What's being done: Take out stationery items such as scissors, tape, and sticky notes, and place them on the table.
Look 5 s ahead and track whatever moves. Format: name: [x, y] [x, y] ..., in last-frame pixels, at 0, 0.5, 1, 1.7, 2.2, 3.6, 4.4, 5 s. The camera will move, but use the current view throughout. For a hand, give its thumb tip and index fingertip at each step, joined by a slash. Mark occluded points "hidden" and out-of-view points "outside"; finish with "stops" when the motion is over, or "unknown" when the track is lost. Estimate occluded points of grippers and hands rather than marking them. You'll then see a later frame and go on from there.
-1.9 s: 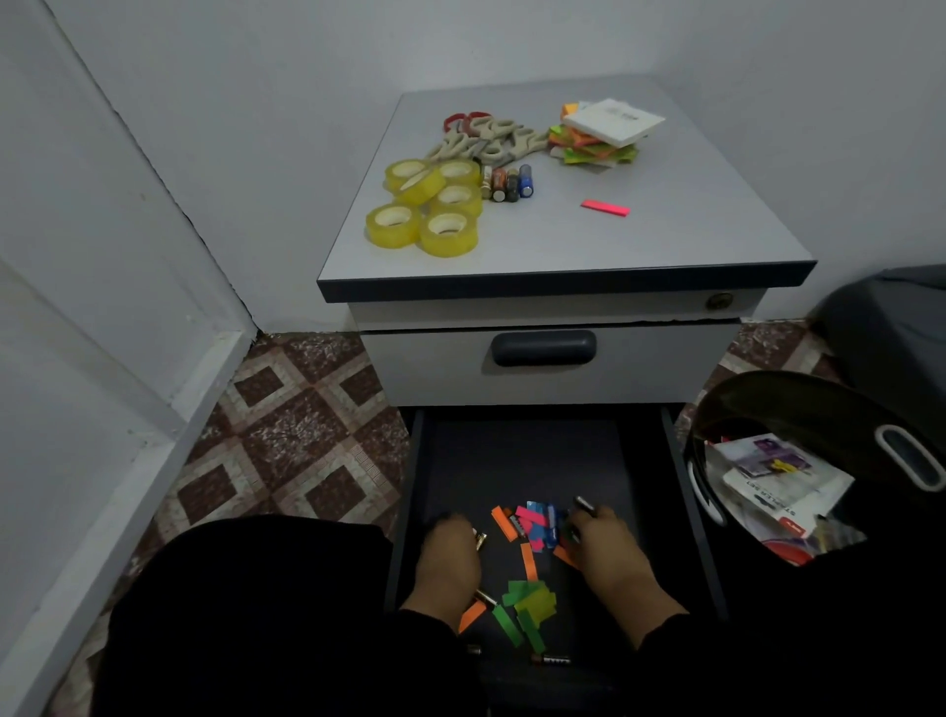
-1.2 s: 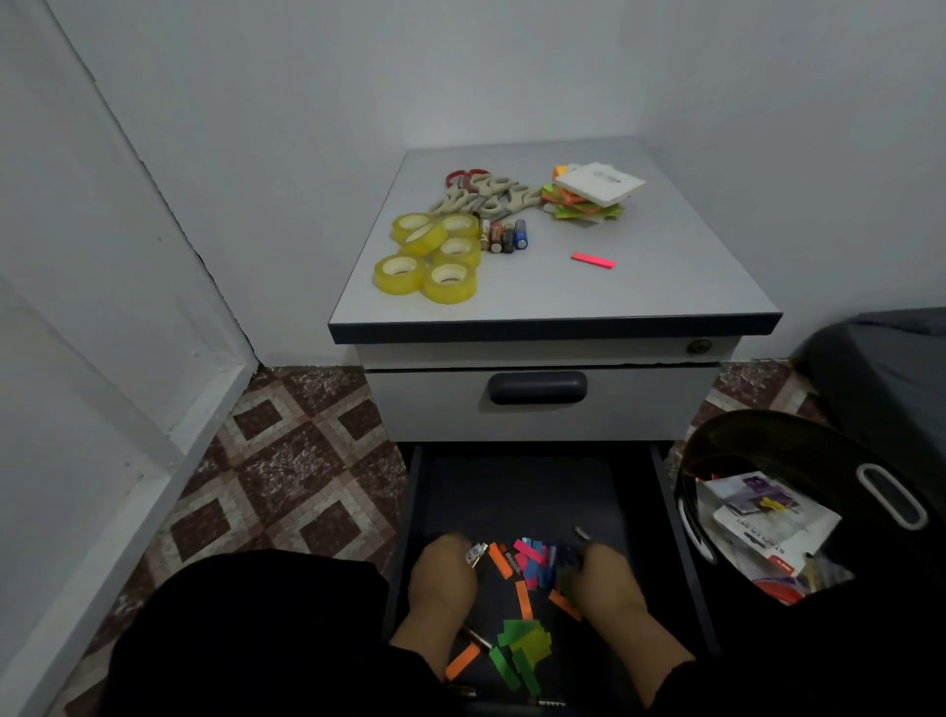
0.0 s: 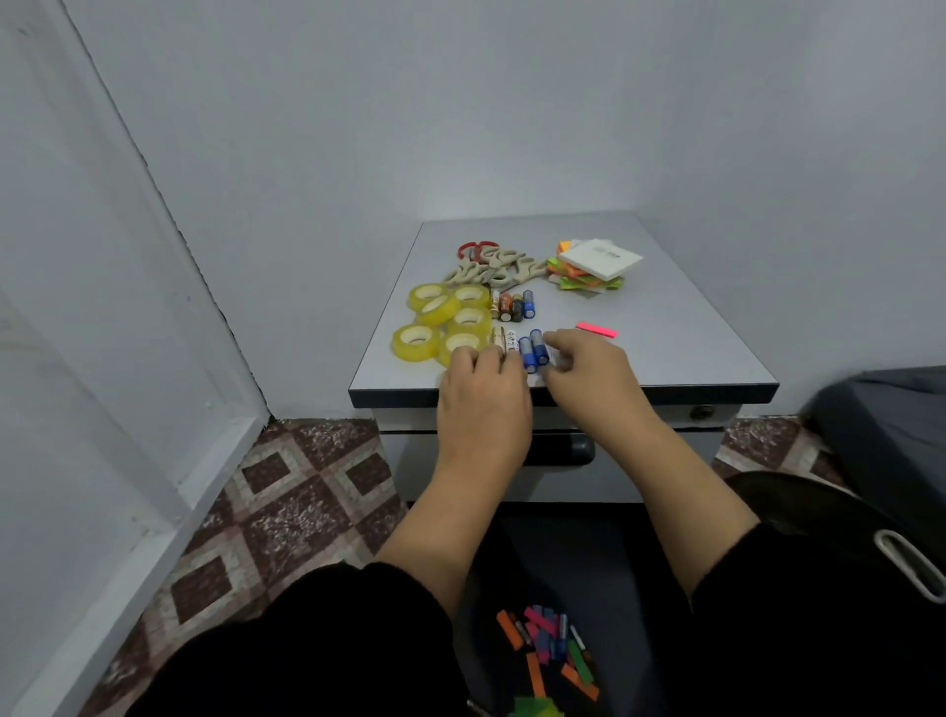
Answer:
pair of blue batteries: [534, 350] [526, 331] stops
white and copper-black battery pair: hidden hidden hidden hidden outside hidden [430, 664] [463, 600]
pair of gold batteries: hidden hidden hidden hidden outside outside outside [506, 693]
left hand: [508, 376]/[507, 370] [520, 374]/[520, 379] [526, 353]/[520, 346] [524, 364]/[518, 369] [499, 502]/[497, 516] outside [453, 691]/[451, 685] [454, 658]/[457, 645]
right hand: [554, 363]/[539, 343] [540, 340]/[530, 318] [538, 329]/[533, 310] [541, 329]/[542, 301] [575, 528]/[563, 514] outside outside/[488, 702] [519, 692]/[516, 690]

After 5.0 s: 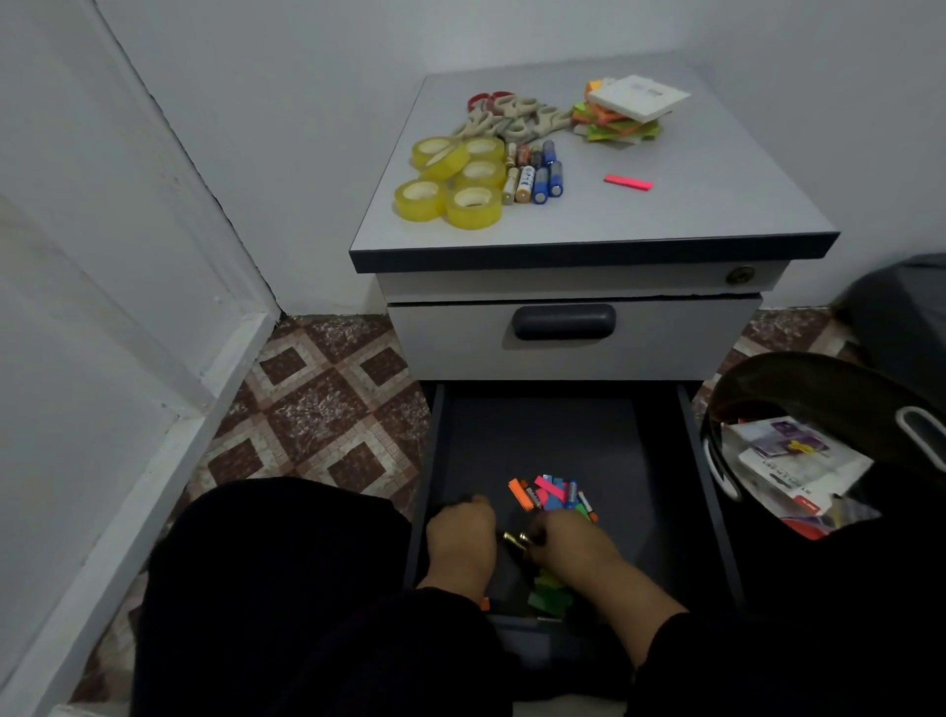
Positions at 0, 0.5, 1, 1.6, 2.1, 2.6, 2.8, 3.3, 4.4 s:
white and copper-black battery pair: [479, 456] [512, 395] [567, 196] [564, 197] [571, 188] [577, 180] [578, 170] [577, 179] [574, 183]
pair of gold batteries: [517, 541] [547, 390] [604, 129] [573, 148] stops
left hand: [469, 515]/[472, 506] [492, 402]/[493, 376] [550, 226]/[560, 209] [548, 232]/[556, 209] [570, 274]/[592, 250] [602, 247]/[589, 243] [616, 222]/[595, 216] [610, 213]/[589, 237] [609, 214]/[587, 229]
right hand: [529, 543]/[527, 542] [554, 408]/[548, 403] [607, 141]/[609, 170] [590, 132]/[598, 143] [635, 134]/[618, 134] [614, 154]/[596, 147] [602, 157]/[582, 149] [585, 160]/[566, 132] [596, 157]/[583, 142]

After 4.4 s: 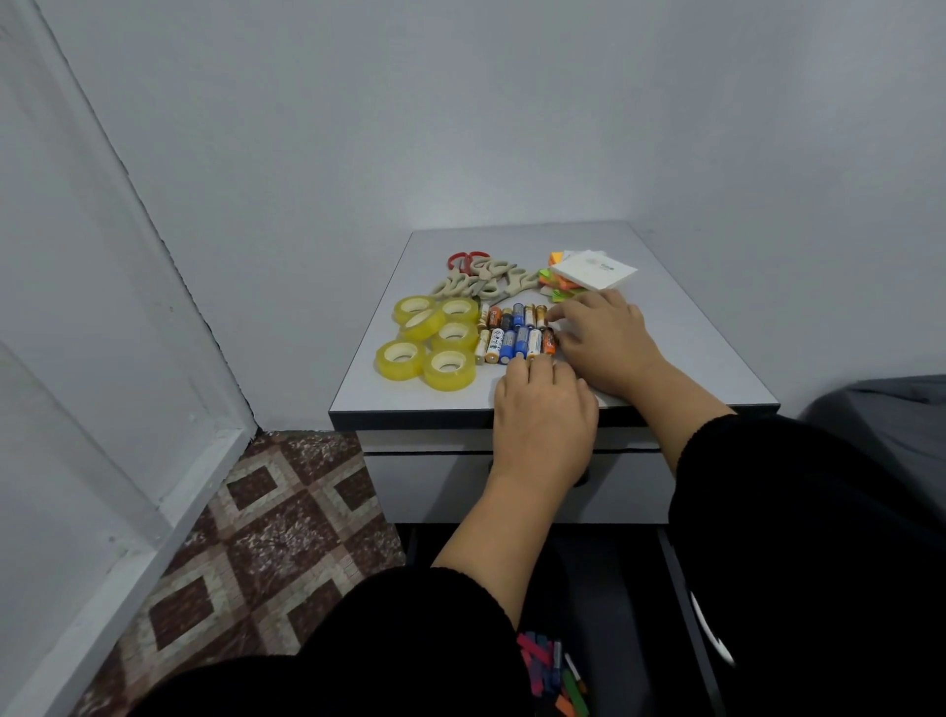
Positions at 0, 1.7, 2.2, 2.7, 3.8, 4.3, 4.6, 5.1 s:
blue and orange-black battery pair: [555, 662] [555, 662] [555, 662] [555, 662] [555, 662] [559, 652] [534, 636] [512, 479]
pair of orange-tipped batteries: hidden [575, 676] [575, 676] [575, 676] [580, 671] [583, 677] [583, 679] [564, 505]
right hand: [559, 323]/[548, 308] outside outside outside [573, 676]/[575, 674] [576, 683]/[574, 684] [573, 684]/[573, 684] [563, 526]/[559, 510]

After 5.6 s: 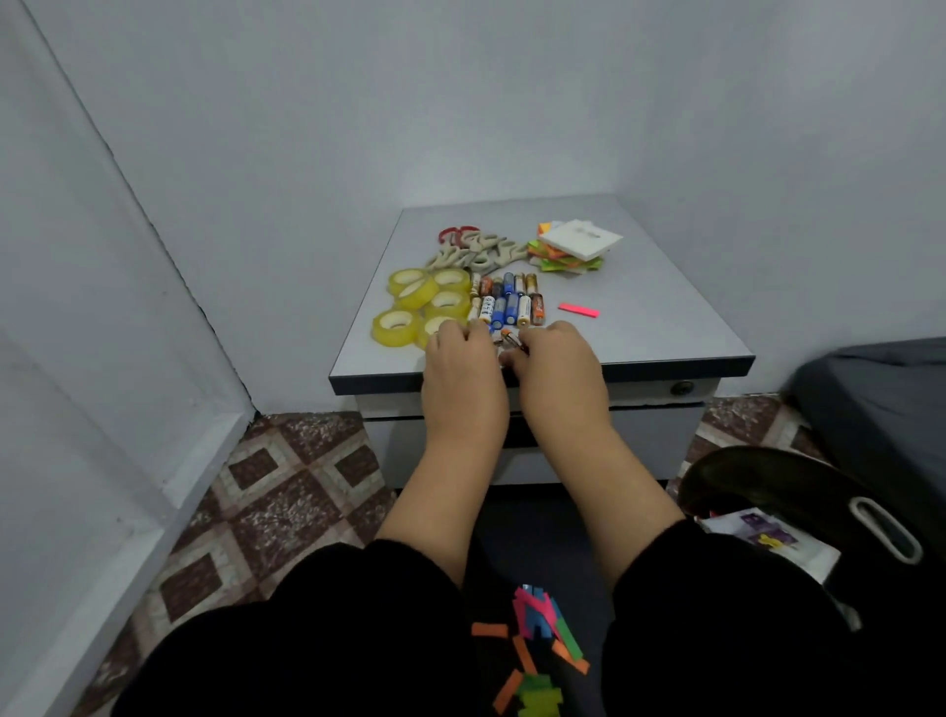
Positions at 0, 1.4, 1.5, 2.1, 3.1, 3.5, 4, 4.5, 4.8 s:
pile of colorful sticky flags: [535, 643] [535, 643] [535, 643] [535, 643] [542, 641] [552, 638] [532, 666] [543, 656] [549, 658]
left hand: [476, 345]/[476, 323] [491, 384]/[497, 372] [495, 416]/[502, 402] outside/[488, 699] [521, 640]/[521, 612] [543, 641]/[545, 593] [511, 716]/[471, 631] [512, 641]/[523, 615] [525, 657]/[520, 616]
right hand: [516, 341]/[523, 353] [542, 368]/[528, 357] [545, 400]/[532, 391] outside/[584, 695] [548, 668]/[564, 619] [550, 669]/[570, 604] [533, 666]/[550, 613] [554, 637]/[546, 618] [554, 689]/[594, 611]

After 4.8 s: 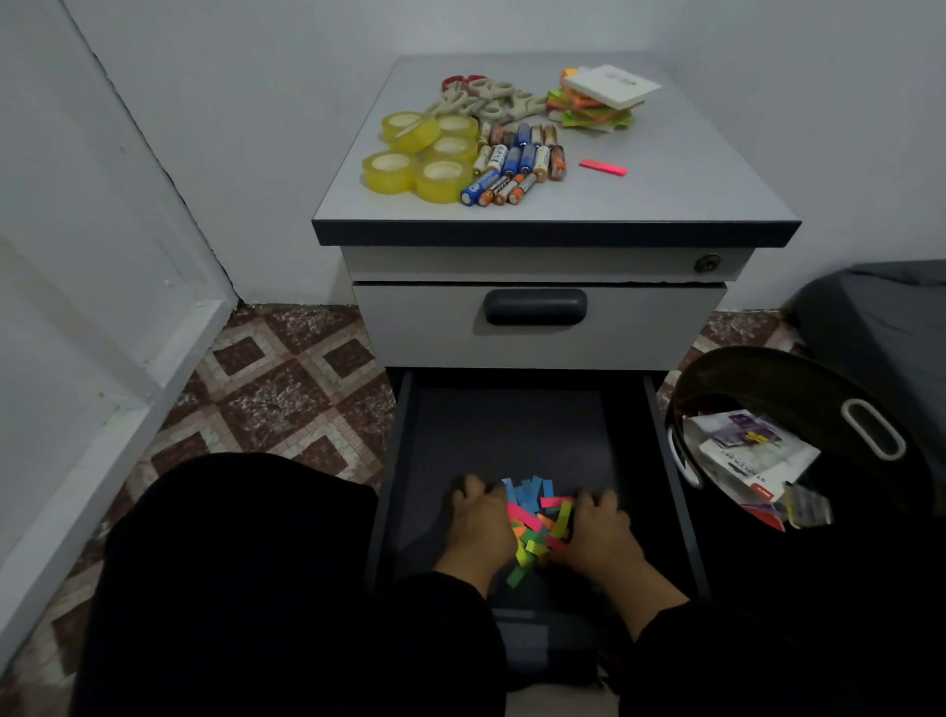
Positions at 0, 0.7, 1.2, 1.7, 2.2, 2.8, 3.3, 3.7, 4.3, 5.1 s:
yellow and orange sticky flags: hidden hidden hidden hidden [509, 523] [531, 405] [609, 151] [639, 174] [630, 172] [622, 172]
pink, blue and yellow sticky flags: hidden hidden hidden hidden [556, 508] [597, 379] [646, 182] [666, 166] [653, 159] [651, 163]
pile of colorful sticky flags: [534, 525] [523, 542] [532, 543] [535, 524] stops
left hand: [509, 525]/[507, 491] [501, 518]/[513, 488] [498, 577]/[491, 502] [516, 530]/[514, 505] [490, 521]/[501, 512] [537, 407]/[532, 390] [606, 135]/[612, 134] [627, 153]/[616, 110] [608, 183]/[638, 104] [499, 453]/[508, 430]
right hand: [536, 551]/[579, 489] [535, 526]/[529, 525] [559, 567]/[586, 507] [541, 529]/[539, 509] [553, 523]/[551, 504] [597, 372]/[598, 359] [662, 149]/[647, 157] [685, 117]/[655, 137] [659, 173]/[657, 129] [570, 451]/[572, 422]

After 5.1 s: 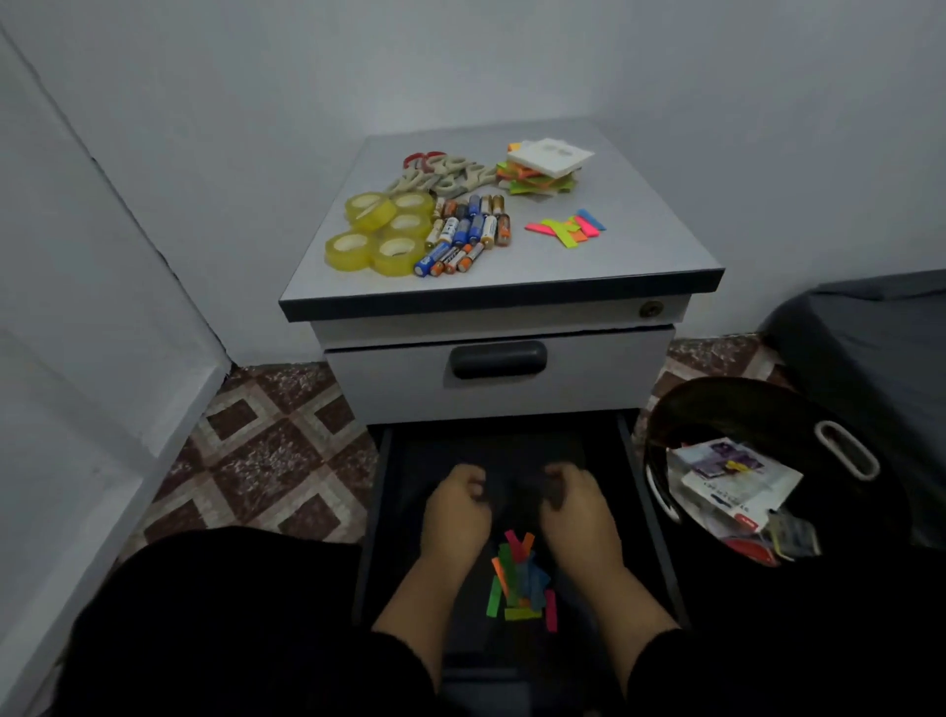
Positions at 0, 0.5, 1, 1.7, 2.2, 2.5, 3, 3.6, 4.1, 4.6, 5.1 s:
green and orange sticky flags: hidden hidden [494, 551] [501, 572] [498, 577] [499, 560] [520, 351] [554, 213] [558, 232] stops
blue sticky flag: hidden hidden [535, 558] [537, 584] [534, 581] [533, 563] [569, 356] [586, 227] stops
left hand: [477, 505]/[485, 481] [511, 565]/[494, 562] [485, 569]/[489, 558] [487, 583]/[483, 582] [479, 581]/[481, 584] [498, 569]/[492, 568] [527, 369]/[523, 371] [548, 221]/[549, 224] [541, 291]/[557, 277] [515, 586]/[495, 541] [504, 570]/[498, 551]
right hand: [546, 498]/[547, 467] [516, 580]/[540, 554] [542, 570]/[532, 569] [550, 590]/[553, 576] [549, 582]/[548, 582] [543, 570]/[543, 569] [567, 354]/[573, 341] [614, 209]/[602, 194] [623, 323]/[606, 318] [537, 598]/[509, 505] [530, 571]/[514, 538]

